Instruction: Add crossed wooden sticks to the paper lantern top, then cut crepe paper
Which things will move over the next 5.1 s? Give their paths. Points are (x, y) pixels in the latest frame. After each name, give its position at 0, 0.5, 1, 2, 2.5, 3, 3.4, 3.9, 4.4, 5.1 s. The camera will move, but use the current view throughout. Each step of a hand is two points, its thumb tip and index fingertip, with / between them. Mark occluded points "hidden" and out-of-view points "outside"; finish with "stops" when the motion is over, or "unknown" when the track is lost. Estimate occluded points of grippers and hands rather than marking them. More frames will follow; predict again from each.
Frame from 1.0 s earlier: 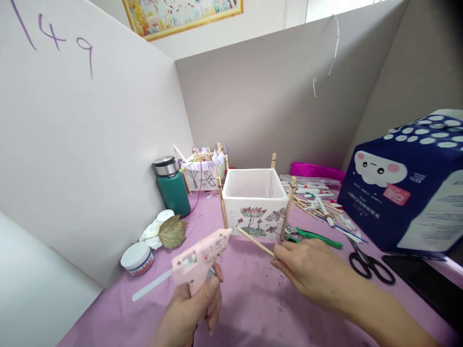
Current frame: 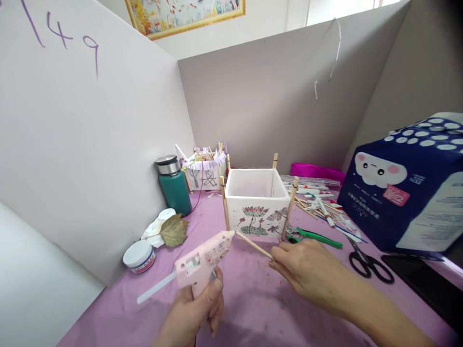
pink hot glue gun: (204, 261) (204, 263) (203, 261) (211, 273) (215, 279) (217, 283) (202, 256) stops
long wooden stick: (277, 260) (275, 258) (275, 260) (275, 261) (276, 261) (278, 256) (290, 197) (256, 157) (253, 172) (259, 176)
right hand: (273, 260)/(283, 269) (272, 260)/(282, 269) (273, 261)/(283, 272) (274, 261)/(282, 270) (276, 261)/(285, 269) (277, 260)/(292, 273) (280, 206)/(296, 222) (249, 157)/(262, 165) (248, 174)/(259, 176) (252, 178)/(264, 180)

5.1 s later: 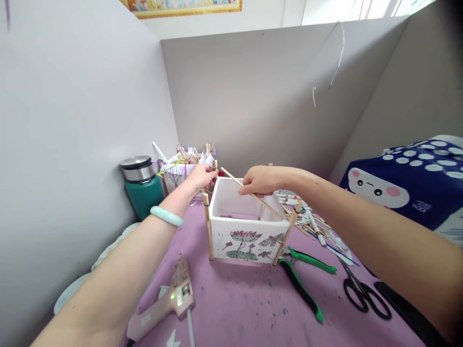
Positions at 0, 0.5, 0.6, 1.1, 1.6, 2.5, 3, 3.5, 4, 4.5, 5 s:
right hand: (242, 193)/(257, 196) (243, 198)/(256, 199) (244, 199)/(256, 201) (244, 201)/(255, 201) (243, 200)/(255, 201) (287, 231)/(290, 230) (283, 226)/(286, 228) (283, 229)/(283, 229) (282, 231)/(282, 229) (282, 232)/(284, 234) (285, 231)/(285, 229)

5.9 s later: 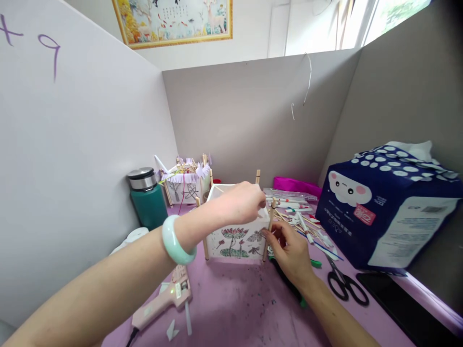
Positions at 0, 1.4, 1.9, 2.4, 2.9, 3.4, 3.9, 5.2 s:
long wooden stick: hidden hidden hidden hidden (208, 175) (223, 209) (234, 201) (235, 203)
left hand: (256, 207)/(263, 210) (202, 153)/(204, 154) (190, 168)/(192, 166) unknown
right hand: (265, 231)/(267, 231) (286, 227)/(279, 225) (289, 227)/(280, 226) (289, 225)/(281, 225) (283, 198)/(288, 173) (263, 185)/(254, 183) (271, 184)/(267, 184) (247, 185)/(244, 189)

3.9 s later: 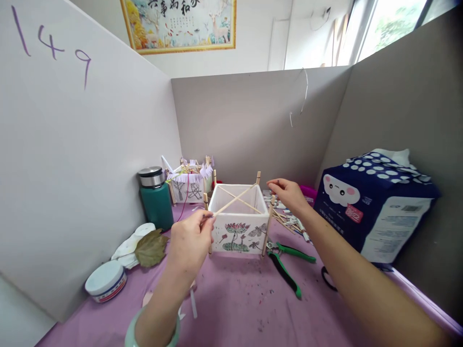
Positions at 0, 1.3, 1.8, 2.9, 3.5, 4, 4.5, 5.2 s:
long wooden stick: (237, 199) (238, 200) (221, 212) (209, 214) (210, 213) (209, 213) (224, 192) (296, 249)
left hand: (212, 218)/(215, 216) (218, 215)/(221, 214) (218, 215)/(219, 213) (205, 217)/(206, 217) (205, 217)/(205, 218) (205, 217)/(205, 217) (203, 213)/(202, 211) (208, 239)/(210, 241)
right hand: (270, 185)/(266, 184) (249, 184)/(245, 188) (230, 205)/(229, 209) (216, 208)/(214, 212) (215, 211)/(215, 214) (217, 210)/(217, 212) (213, 204)/(216, 207) (283, 221)/(279, 226)

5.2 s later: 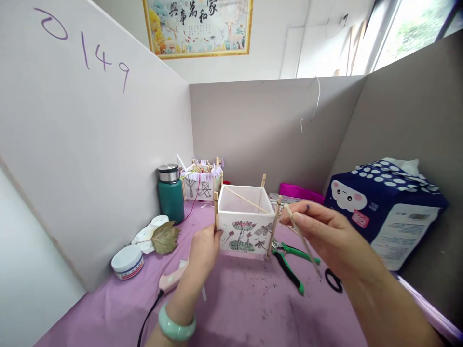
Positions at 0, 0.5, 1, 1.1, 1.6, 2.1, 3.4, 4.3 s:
long wooden stick: (302, 238) (249, 268) (250, 246) (247, 248) (255, 269) (266, 263) (210, 302) (204, 310)
green and black pruning shears: (288, 257) (288, 257) (288, 257) (288, 257) (289, 254) (322, 293) (278, 307) (274, 299)
left hand: (219, 232)/(220, 235) (255, 230)/(256, 235) (250, 244)/(249, 255) (247, 250)/(249, 261) (254, 270)/(256, 283) (266, 262)/(268, 275) (258, 279)/(263, 290) (255, 270)/(258, 286)
right hand: (292, 214)/(288, 219) (257, 226)/(252, 226) (254, 251)/(250, 254) (263, 256)/(257, 256) (287, 265)/(290, 245) (333, 316)/(296, 279) (276, 328)/(266, 281) (282, 328)/(263, 278)

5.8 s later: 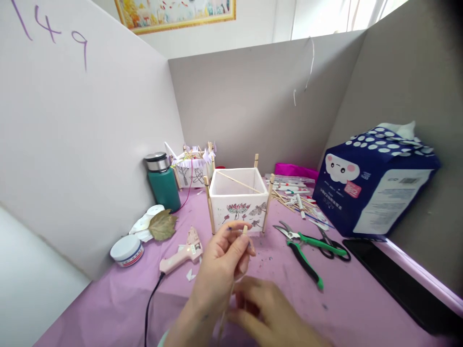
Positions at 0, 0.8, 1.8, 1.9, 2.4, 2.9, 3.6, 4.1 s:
long wooden stick: (233, 281) (241, 136) (235, 172) (236, 172) (239, 174) (239, 177) (236, 180) (230, 185)
left hand: (249, 233)/(249, 226) (247, 133)/(248, 139) (240, 172)/(239, 176) (240, 173)/(239, 176) (242, 176)/(246, 175) (242, 178)/(247, 177) (240, 175)/(246, 170) (243, 179)/(242, 180)
right hand: (234, 306)/(230, 302) (307, 179)/(296, 188) (280, 160)/(276, 169) (278, 161)/(275, 169) (264, 167)/(263, 171) (259, 166)/(259, 166) (255, 169)/(256, 168) (255, 169)/(255, 169)

